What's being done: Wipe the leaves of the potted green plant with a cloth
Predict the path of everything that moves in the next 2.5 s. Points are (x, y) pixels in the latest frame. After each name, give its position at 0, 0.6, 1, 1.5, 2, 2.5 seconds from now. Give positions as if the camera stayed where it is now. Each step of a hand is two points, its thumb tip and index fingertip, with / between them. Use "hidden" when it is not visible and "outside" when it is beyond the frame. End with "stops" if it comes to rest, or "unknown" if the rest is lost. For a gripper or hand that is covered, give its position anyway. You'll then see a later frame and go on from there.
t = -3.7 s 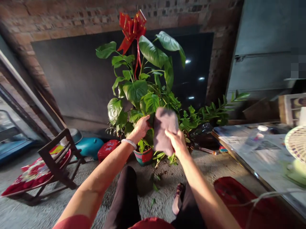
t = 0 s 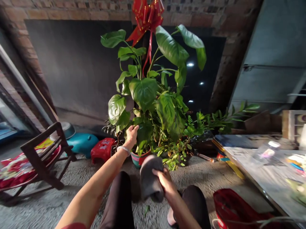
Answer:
grey-pink cloth: (151, 179) (152, 176) (146, 152) (158, 167) (142, 163) (143, 172)
left hand: (140, 124)/(136, 128) (143, 125)/(140, 128) (145, 127)/(141, 131) (117, 128)/(114, 128) (133, 132)/(133, 130) (132, 136)/(132, 134)
right hand: (154, 163)/(156, 164) (153, 164)/(154, 163) (149, 152)/(151, 149) (160, 162)/(162, 159) (142, 152)/(144, 150) (141, 162)/(145, 157)

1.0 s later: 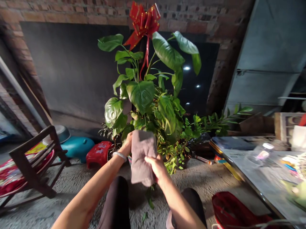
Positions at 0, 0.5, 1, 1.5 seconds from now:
grey-pink cloth: (143, 157) (155, 173) (138, 169) (139, 178)
left hand: (142, 131)/(137, 135) (114, 131)/(111, 131) (130, 136)/(130, 133) (129, 140)/(129, 138)
right hand: (145, 156)/(148, 153) (157, 167)/(159, 163) (138, 157)/(141, 154) (138, 167)/(142, 162)

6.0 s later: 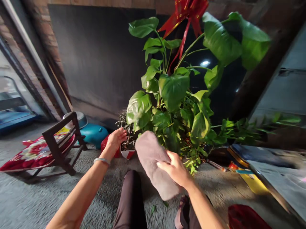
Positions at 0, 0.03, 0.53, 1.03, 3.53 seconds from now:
grey-pink cloth: (160, 166) (160, 166) (154, 149) (153, 143) (203, 159)
left hand: (125, 130)/(124, 129) (123, 128)/(122, 128) (147, 129)/(146, 129) (148, 134)/(146, 134) (188, 138)/(189, 141)

